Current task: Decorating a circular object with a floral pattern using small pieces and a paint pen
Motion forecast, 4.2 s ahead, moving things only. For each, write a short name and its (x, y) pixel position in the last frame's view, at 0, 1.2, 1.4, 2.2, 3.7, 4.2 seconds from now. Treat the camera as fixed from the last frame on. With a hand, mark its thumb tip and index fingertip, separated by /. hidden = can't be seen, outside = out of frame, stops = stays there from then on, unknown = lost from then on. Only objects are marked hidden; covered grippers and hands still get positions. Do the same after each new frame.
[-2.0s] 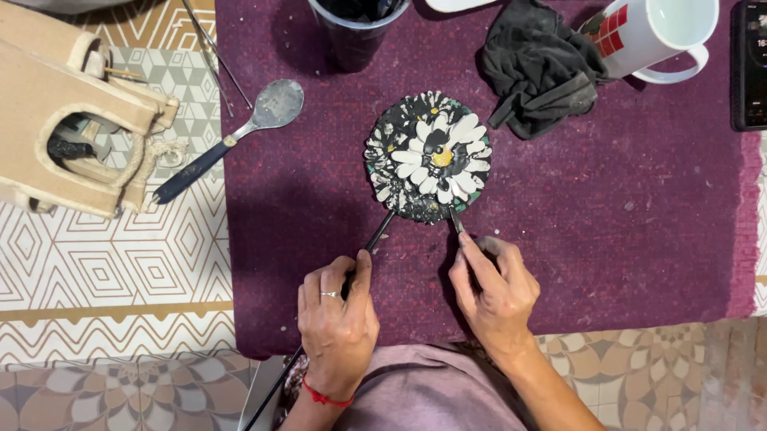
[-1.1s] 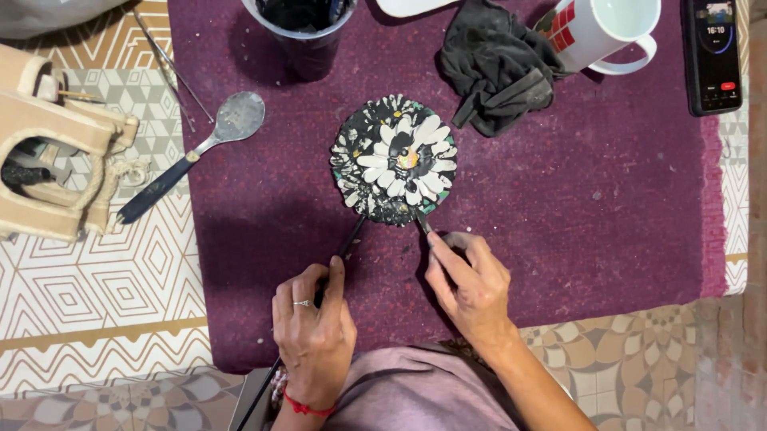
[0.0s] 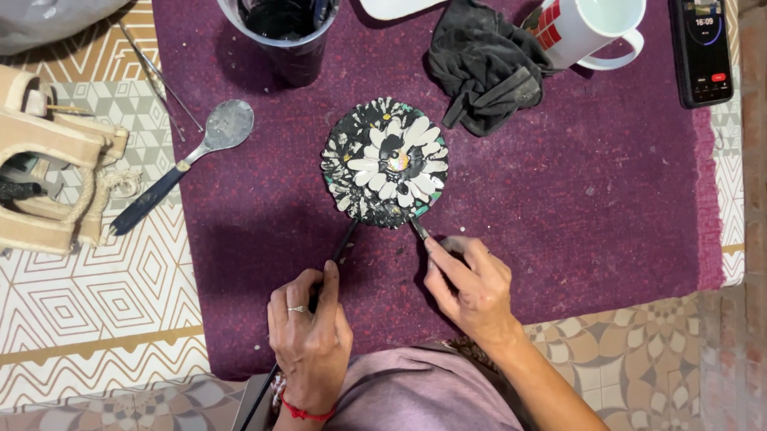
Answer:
long thin black stick: (300, 323) (310, 300) (315, 289) (191, 321) (199, 315) (198, 315)
metal tweezers: (425, 238) (428, 235) (427, 238) (519, 219) (465, 248) (461, 239)
round black daisy-patterned piece: (383, 162) (378, 162) (377, 163) (392, 191) stops
left hand: (316, 292)/(333, 266) (313, 291)/(333, 264) (313, 298)/(330, 261) (258, 292)/(293, 245) (293, 262)/(325, 239) (291, 265)/(324, 238)
right hand: (432, 256)/(429, 241) (430, 254)/(429, 233) (433, 255)/(431, 238) (529, 225)/(521, 214) (478, 254)/(463, 244) (479, 249)/(463, 236)

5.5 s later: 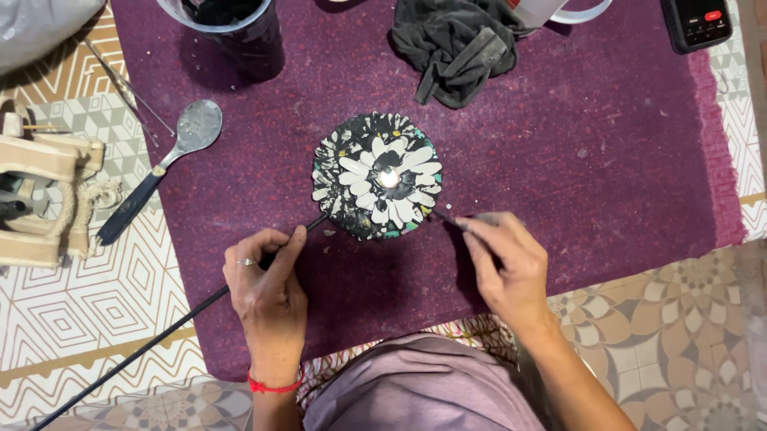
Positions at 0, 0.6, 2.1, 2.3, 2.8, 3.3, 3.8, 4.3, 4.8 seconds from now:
long thin black stick: (183, 321) outside (200, 318) (207, 311) (207, 310) (152, 350) (127, 357) (123, 316) (141, 291)
metal tweezers: (461, 223) (324, 57) (457, 127) (459, 126) (470, 139) (466, 131) (486, 113) (444, 140) (422, 132)
round black daisy-patterned piece: (376, 176) (376, 176) (379, 180) (378, 181) (379, 181) (382, 178) (378, 179) (378, 205) (383, 217)
left hand: (282, 252)/(304, 229) (283, 128)/(83, 64) (284, 251)/(306, 230) (287, 251)/(307, 230) (287, 250)/(306, 229) (281, 253)/(305, 228) (286, 263)/(308, 223) (280, 257)/(305, 240) (298, 246)/(305, 241)
right hand: (468, 234)/(460, 219) (367, 84)/(323, 51) (462, 128)/(452, 125) (472, 121)/(456, 124) (489, 132)/(463, 138) (483, 132)/(468, 129) (486, 124)/(484, 111) (462, 144)/(446, 138) (440, 124)/(429, 125)

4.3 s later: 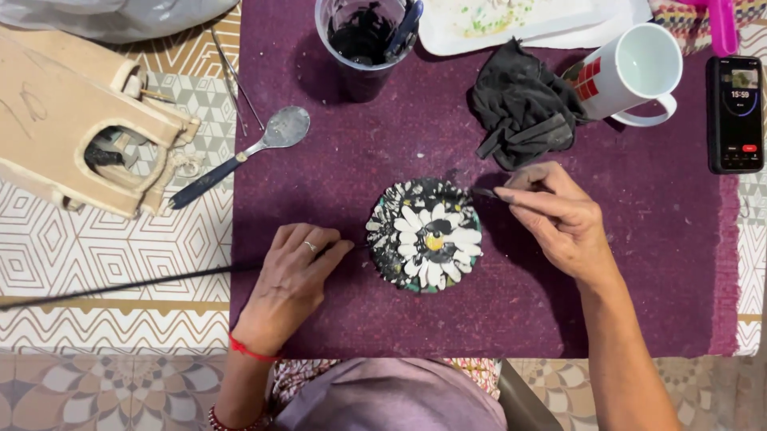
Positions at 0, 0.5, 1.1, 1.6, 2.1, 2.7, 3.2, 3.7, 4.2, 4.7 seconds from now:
long thin black stick: (180, 277) (203, 259) (219, 259) (231, 256) stops
metal tweezers: (501, 195) (481, 181) (478, 217) (474, 215) (470, 212) (472, 210) (469, 212) (477, 208) stops
left hand: (322, 257)/(349, 248) (344, 253)/(351, 251) stops
right hand: (517, 203)/(504, 195) (500, 180)/(489, 178) (486, 204)/(482, 208) (480, 201)/(476, 207) (475, 200)/(470, 204) (482, 194)/(475, 198) (476, 198)/(471, 203) (486, 193)/(479, 199) stops

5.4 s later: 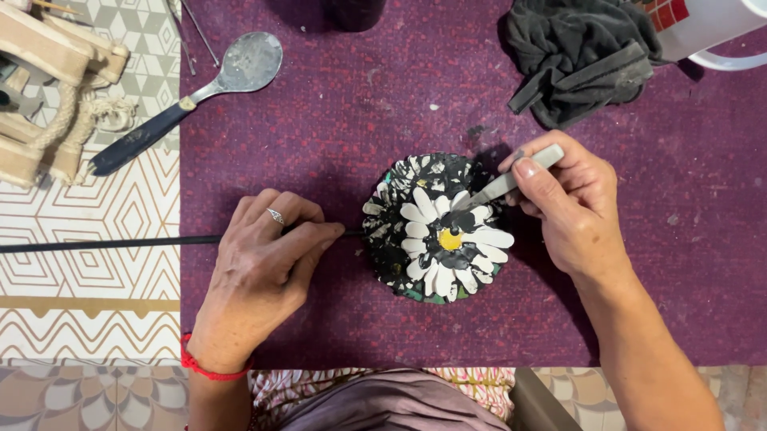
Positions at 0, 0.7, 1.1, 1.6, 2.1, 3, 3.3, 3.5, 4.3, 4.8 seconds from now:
right hand: (520, 163)/(508, 170) (518, 163)/(508, 170) (523, 160)/(512, 166) (514, 164)/(504, 170) (532, 155)/(524, 162) (527, 158)/(517, 165) (534, 154)/(525, 163) (526, 156)/(517, 165) (533, 166)/(519, 176) (530, 171)/(514, 178)

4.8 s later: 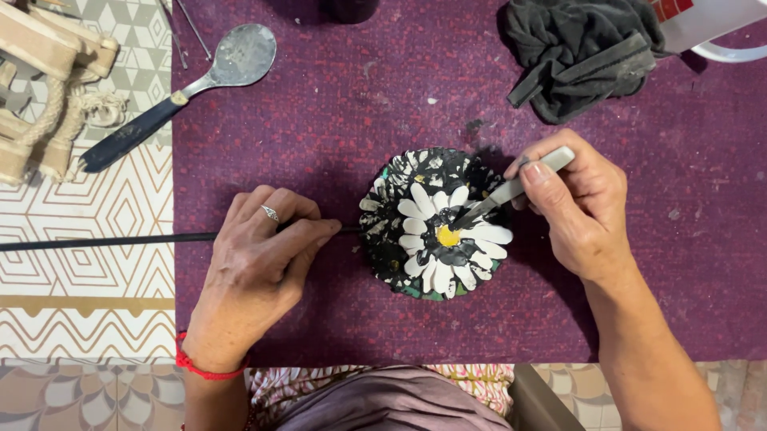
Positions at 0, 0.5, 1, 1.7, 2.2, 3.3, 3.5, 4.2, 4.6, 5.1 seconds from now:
metal tweezers: (514, 188) (515, 189) (520, 178) (516, 176) (526, 169) (529, 163) (521, 167) (526, 180) (522, 185) (520, 183)
right hand: (530, 166)/(514, 174) (530, 170)/(515, 176) (536, 156)/(522, 163) (530, 152)/(518, 163) (544, 143)/(531, 155) (549, 140)/(536, 150) (542, 144)/(531, 153) (542, 154)/(529, 167) (534, 157)/(521, 170) (531, 159)/(519, 169)

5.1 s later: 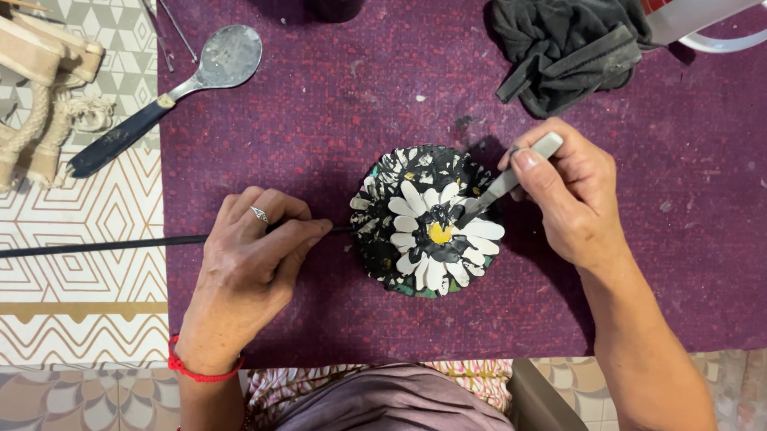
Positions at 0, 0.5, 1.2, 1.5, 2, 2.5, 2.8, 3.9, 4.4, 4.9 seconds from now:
metal tweezers: (509, 178) (511, 165) (510, 167) (546, 154) (545, 262) (526, 267) (524, 264) (520, 267) (527, 279) (530, 277)
right hand: (520, 154)/(509, 165) (525, 138)/(514, 151) (521, 142)/(511, 156) (572, 129)/(562, 134) (570, 260)/(574, 263) (545, 279)/(545, 269) (543, 275)/(544, 267) (536, 279)/(540, 271) (552, 287)/(549, 281) (550, 289)/(553, 278)

